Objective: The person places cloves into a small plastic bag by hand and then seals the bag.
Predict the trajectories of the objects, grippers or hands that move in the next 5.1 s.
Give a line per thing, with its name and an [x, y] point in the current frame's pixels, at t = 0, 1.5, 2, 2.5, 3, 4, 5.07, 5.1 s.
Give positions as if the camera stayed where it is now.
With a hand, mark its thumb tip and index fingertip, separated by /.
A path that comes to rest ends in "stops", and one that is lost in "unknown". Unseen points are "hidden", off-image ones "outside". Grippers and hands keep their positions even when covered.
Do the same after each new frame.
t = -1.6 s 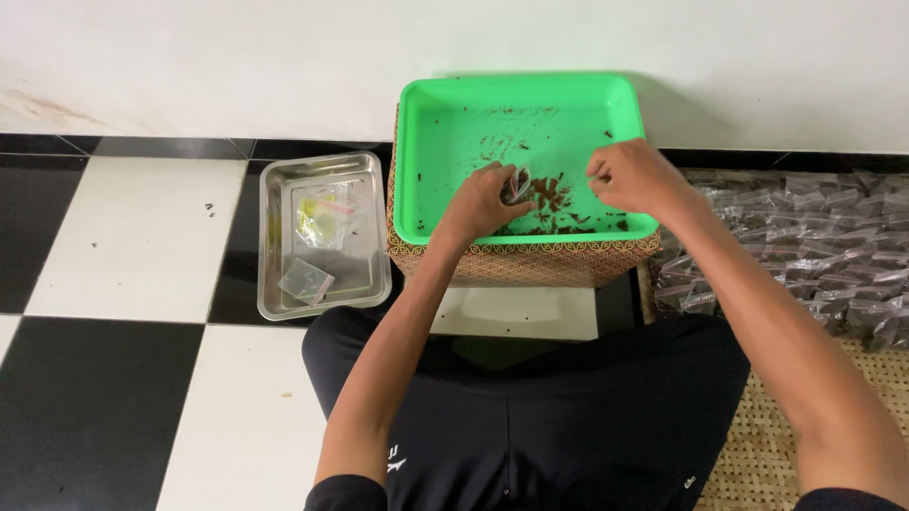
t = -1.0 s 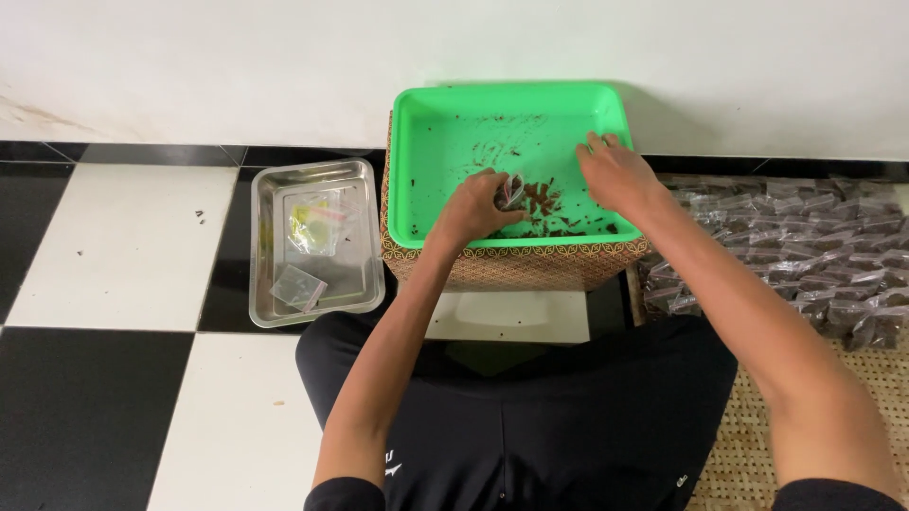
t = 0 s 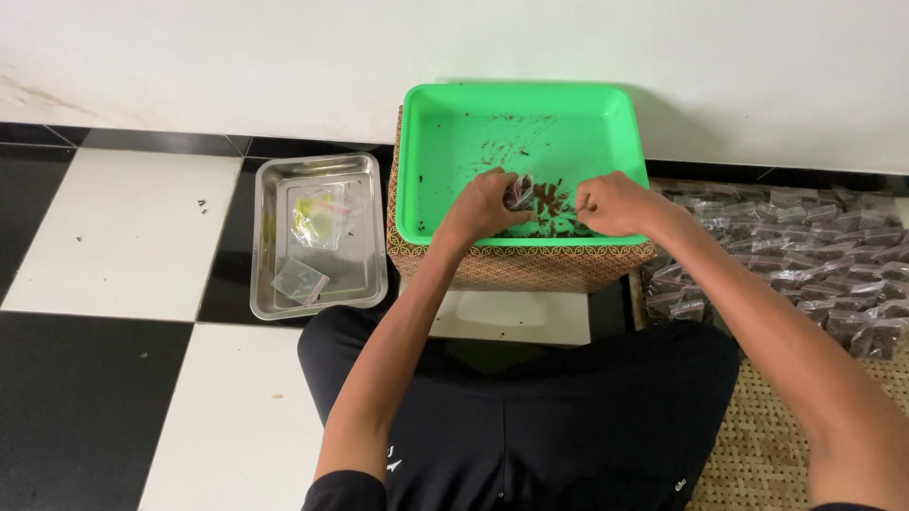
small clear zip bag of cloves: [518, 192] [497, 186] [500, 198] stops
loose brown cloves: [550, 204] [550, 204] [550, 204] [550, 204] [536, 211] [529, 209] [528, 221] [528, 221]
left hand: [527, 220]/[510, 203] [516, 211]/[486, 198] [508, 223]/[489, 206] [506, 229]/[498, 200] [504, 226]/[497, 198] stops
right hand: [583, 215]/[585, 216] [605, 208]/[608, 204] [590, 198]/[582, 190] [568, 188]/[561, 179] [553, 209]/[553, 195] [526, 219]/[524, 207] [515, 191]/[511, 183] [514, 192]/[510, 185]

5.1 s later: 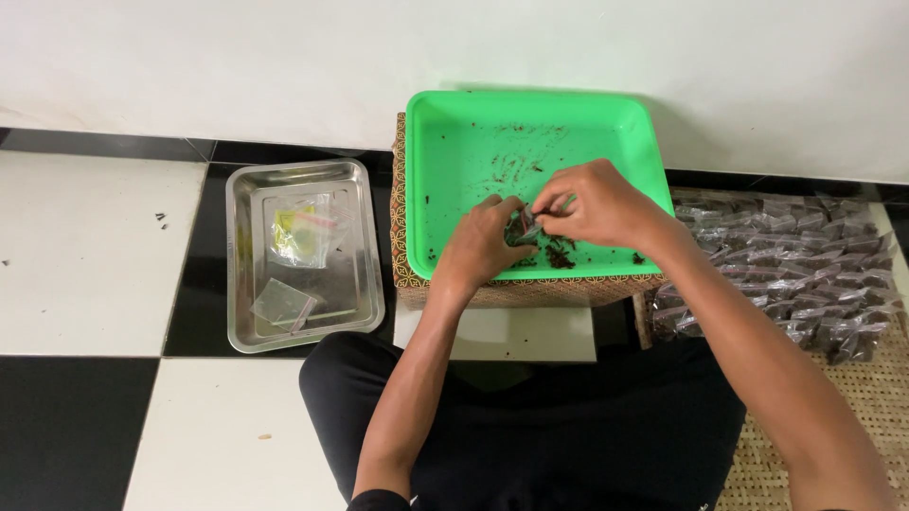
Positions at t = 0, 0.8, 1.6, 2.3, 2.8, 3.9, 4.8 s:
left hand: [528, 256]/[522, 215] [526, 253]/[523, 214] [517, 248]/[519, 213] [519, 248]/[521, 214] [524, 252]/[518, 220] [509, 248]/[516, 211] [519, 225]/[523, 200]
right hand: [546, 220]/[540, 211] [543, 204]/[533, 185] [548, 249]/[537, 237] [556, 214]/[554, 199] [529, 223]/[523, 215] [539, 227]/[526, 225] [543, 224]/[524, 212]

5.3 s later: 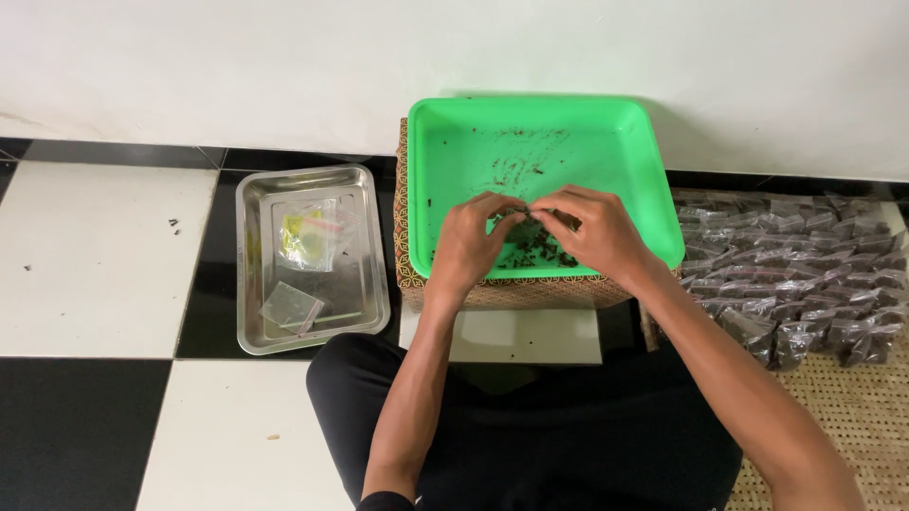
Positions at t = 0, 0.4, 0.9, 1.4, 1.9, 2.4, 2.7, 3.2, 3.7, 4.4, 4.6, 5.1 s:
small clear zip bag of cloves: [521, 226] [519, 226] [526, 227] [536, 218] [536, 230] [545, 231] [544, 224] [538, 224] [534, 227] [534, 201] [523, 193] [515, 189]
loose brown cloves: [541, 250] [541, 250] [541, 250] [557, 234] [562, 250] [569, 248] [549, 244] stops
left hand: [522, 219]/[524, 208] [512, 213]/[512, 211] [528, 208]/[514, 206] [528, 201]/[521, 204] [521, 225]/[518, 225] [539, 234]/[531, 225] [541, 222]/[532, 222] [535, 217]/[529, 217] [523, 209]/[521, 212] [553, 223]/[534, 175] [539, 212]/[520, 182] [529, 209]/[510, 182]
right hand: [545, 211]/[530, 203] [548, 229]/[543, 221] [548, 223]/[535, 213] [537, 244]/[536, 225] [553, 244]/[547, 239] [563, 231]/[563, 225] [575, 193]/[577, 180] [552, 221]/[544, 213] [553, 228]/[540, 221] [552, 193]/[540, 189] [574, 172]/[567, 161] [567, 231]/[559, 222]

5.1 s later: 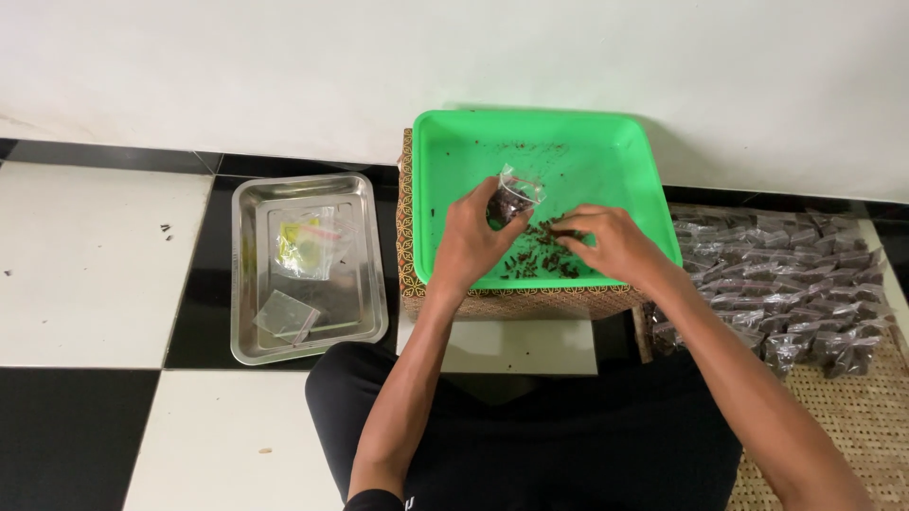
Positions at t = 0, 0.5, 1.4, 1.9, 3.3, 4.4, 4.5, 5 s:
small clear zip bag of cloves: [514, 199] [512, 199] [483, 188] [508, 200] [527, 219] [536, 223] stops
loose brown cloves: [547, 251] [547, 255] [537, 269] [541, 251] [562, 243] [572, 234] stops
left hand: [528, 219]/[510, 192] [525, 221]/[506, 194] [501, 209]/[477, 187] [523, 222]/[506, 200] [537, 246]/[519, 210] stops
right hand: [564, 242]/[556, 233] [555, 242]/[552, 233] [502, 219]/[493, 217] [539, 258]/[531, 257] [555, 249]/[545, 235] [565, 205]/[562, 195] [568, 196]/[563, 183] [553, 207]/[539, 178]

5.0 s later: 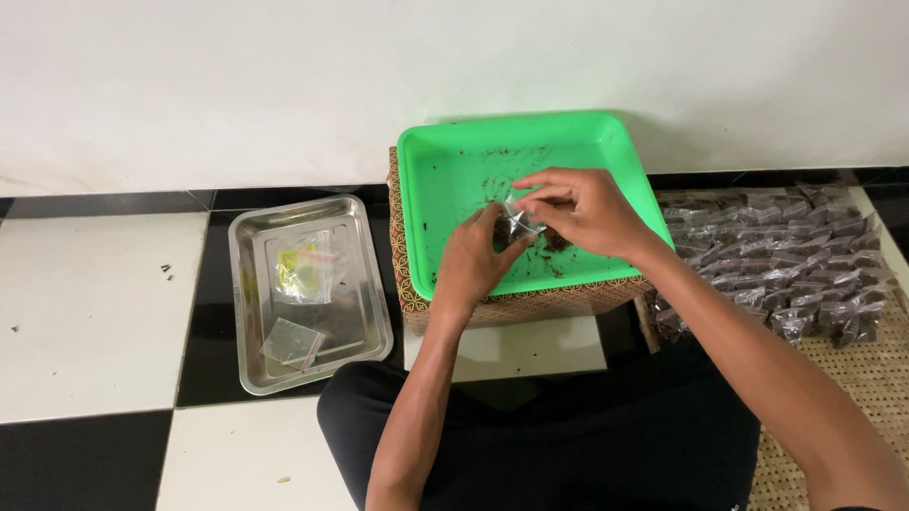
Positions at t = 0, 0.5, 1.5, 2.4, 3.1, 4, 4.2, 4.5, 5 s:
left hand: [529, 246]/[509, 217] [534, 236]/[508, 209] [530, 251]/[508, 218] [528, 249]/[508, 220] [525, 243]/[504, 209] [524, 250]/[516, 212] [523, 230]/[512, 205] [511, 220]/[509, 218] [505, 213]/[505, 213]
right hand: [534, 210]/[517, 183] [549, 234]/[539, 207] [567, 250]/[553, 240] [560, 196]/[559, 181] [531, 209]/[524, 199] [546, 218]/[534, 217] [543, 206]/[533, 205] [543, 219]/[535, 216] [540, 234]/[541, 232]

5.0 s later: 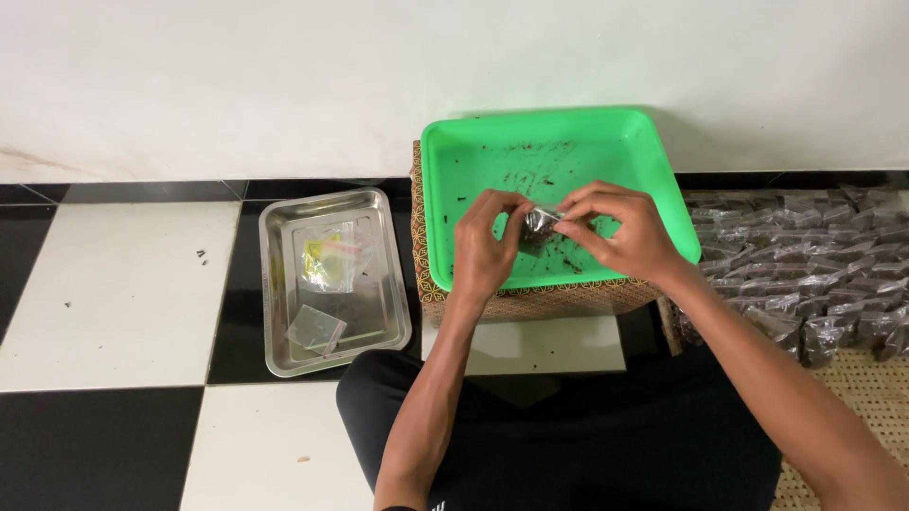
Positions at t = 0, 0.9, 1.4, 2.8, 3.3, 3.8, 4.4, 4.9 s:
small clear zip bag of cloves: [537, 227] [541, 234] [541, 242] [547, 250] [550, 247] [548, 250] [547, 245] [571, 233]
left hand: [529, 205]/[528, 204] [540, 222]/[537, 219] [540, 235]/[541, 230] [547, 239]/[544, 235] [555, 238]/[548, 238] [553, 240]/[551, 240] [537, 236]/[538, 234] [550, 230]/[551, 212]
right hand: [564, 227]/[564, 225] [561, 236]/[556, 231] [559, 237]/[554, 233] [570, 244]/[562, 241] [570, 243]/[564, 241] [572, 243]/[566, 242] [573, 235]/[569, 233] [589, 225]/[587, 226]

